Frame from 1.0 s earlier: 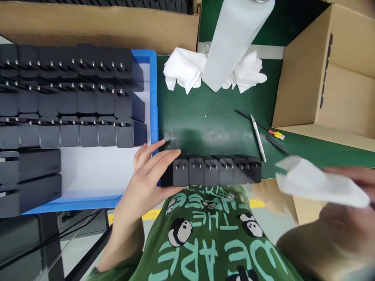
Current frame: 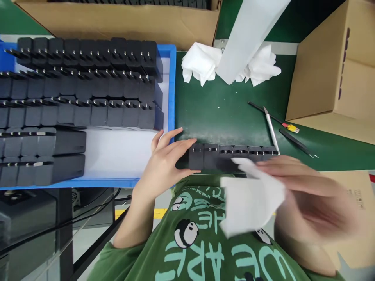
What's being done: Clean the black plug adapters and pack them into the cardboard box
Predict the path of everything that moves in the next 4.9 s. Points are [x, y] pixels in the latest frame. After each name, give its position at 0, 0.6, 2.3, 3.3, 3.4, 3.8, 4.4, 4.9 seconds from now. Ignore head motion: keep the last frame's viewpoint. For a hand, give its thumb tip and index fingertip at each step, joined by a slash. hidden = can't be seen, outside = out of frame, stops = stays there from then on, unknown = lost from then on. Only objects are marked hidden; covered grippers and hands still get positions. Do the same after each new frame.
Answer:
white wiping cloth: [251, 199] [185, 194] [279, 108] stops
black plug adapter: [196, 157] [196, 157] [213, 123] [249, 112] [286, 109] outside [335, 159] [372, 144]
pair of black plug adapters: [218, 158] [218, 158] [214, 163] [243, 158] [276, 160] [341, 213] [330, 219] [344, 200]
left hand: [189, 168]/[187, 145] [185, 164]/[188, 142] [167, 110]/[210, 131] [215, 124]/[216, 117] unknown
right hand: [251, 187]/[249, 182] [198, 201]/[190, 206] [309, 210]/[252, 182] [244, 166]/[252, 115] [247, 169]/[287, 113] [261, 228]/[359, 128] [270, 225]/outside [268, 198]/outside

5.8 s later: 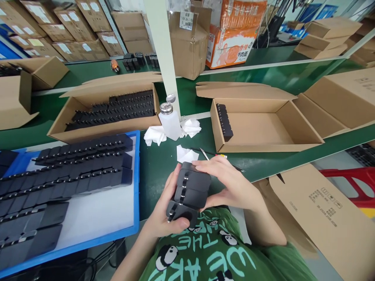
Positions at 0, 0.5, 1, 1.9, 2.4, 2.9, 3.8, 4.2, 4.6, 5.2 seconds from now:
black tweezers: [237, 169] [237, 169] [237, 169] [237, 169] [227, 162] [255, 200] [244, 205] [244, 203] [242, 201] [240, 201]
black plug adapter: [196, 179] [191, 178] [181, 184] [164, 169] [178, 202] [186, 209] [185, 211] stops
pair of black plug adapters: [186, 206] [180, 205] [170, 212] [162, 188] [159, 187] stops
left hand: [180, 224]/[172, 172] [170, 209]/[166, 171] [157, 209]/[159, 175] [152, 186]/[135, 174] [178, 209]/[173, 193] [190, 219]/[184, 195] [190, 223]/[183, 196] stops
right hand: [191, 212]/[187, 172] [183, 212]/[185, 170] [174, 210]/[176, 176] [166, 175]/[155, 171] [223, 167]/[222, 165] [227, 212]/[227, 201] [214, 208]/[209, 194] [212, 208]/[211, 193] [211, 207]/[208, 193] [209, 207]/[208, 194]

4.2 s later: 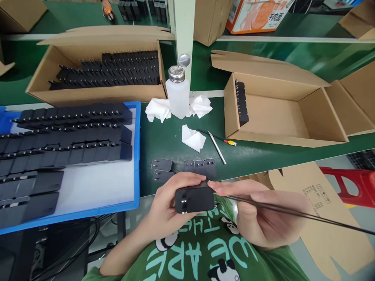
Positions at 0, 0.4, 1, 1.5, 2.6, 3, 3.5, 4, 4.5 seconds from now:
black tweezers: [293, 212] [289, 208] [286, 207] [289, 211] [311, 193] [239, 192] [243, 185] [246, 183] [246, 184]
left hand: [200, 213]/[194, 185] [198, 212]/[193, 184] [198, 213]/[192, 185] [198, 215]/[192, 186] [194, 214]/[188, 186] [190, 213]/[190, 191] [192, 213]/[190, 188] stops
right hand: [236, 206]/[250, 195] [233, 204]/[247, 194] [232, 204]/[244, 194] [231, 206]/[243, 195] [249, 195]/[255, 193] [197, 188]/[197, 200] [202, 192]/[199, 198] [204, 199]/[199, 196] [204, 198]/[199, 196]

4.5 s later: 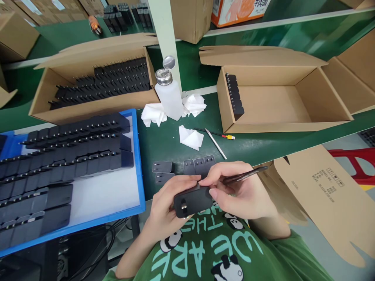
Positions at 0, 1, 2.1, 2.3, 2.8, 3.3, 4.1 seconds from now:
black tweezers: [241, 176] [243, 179] [265, 169] [282, 181] [280, 210] [279, 207] [282, 209]
right hand: [202, 195]/[196, 193] [202, 197]/[196, 194] [224, 163]/[215, 169] [299, 177]/[229, 185] [220, 211]/[217, 205] [220, 205]/[218, 203] [218, 205]/[214, 208]

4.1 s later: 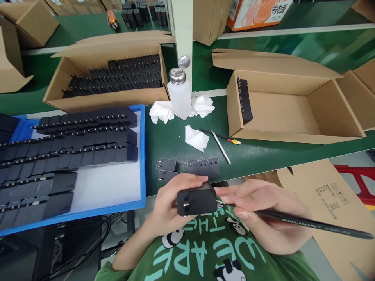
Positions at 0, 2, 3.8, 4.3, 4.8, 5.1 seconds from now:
black tweezers: [296, 222] [254, 227] hidden hidden hidden [258, 117]
black plug adapter: [197, 201] [195, 201] hidden [334, 124] [257, 123] [245, 122]
right hand: [225, 210]/[224, 213] [216, 205]/[202, 182] unknown

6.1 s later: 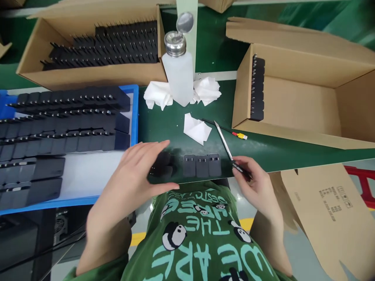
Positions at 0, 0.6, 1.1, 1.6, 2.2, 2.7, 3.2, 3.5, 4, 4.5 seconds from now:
black tweezers: [241, 171] [243, 151] [243, 151] [243, 151] hidden hidden hidden hidden hidden hidden
three black plug adapters: [202, 165] [202, 165] [195, 164] [210, 165] [248, 177] [235, 179] [232, 157] [240, 158] [249, 152] [255, 152]
left hand: [171, 183]/[164, 145] [156, 182]/[146, 141] [144, 191]/[127, 146] [147, 193]/[129, 163] [228, 204]/[226, 144] [224, 195]/[228, 162] [263, 252]/[265, 206] [254, 223]/[254, 182] [260, 214]/[262, 179] [277, 210]/[285, 179]
right hand: [226, 171]/[223, 162] [214, 170]/[231, 146] [170, 174]/[206, 143] [192, 171]/[205, 150] [266, 161]/[231, 150] [266, 165]/[225, 157] [261, 155]/[225, 145] [264, 153]/[229, 144] [274, 155]/[242, 143] [283, 155]/[241, 140]

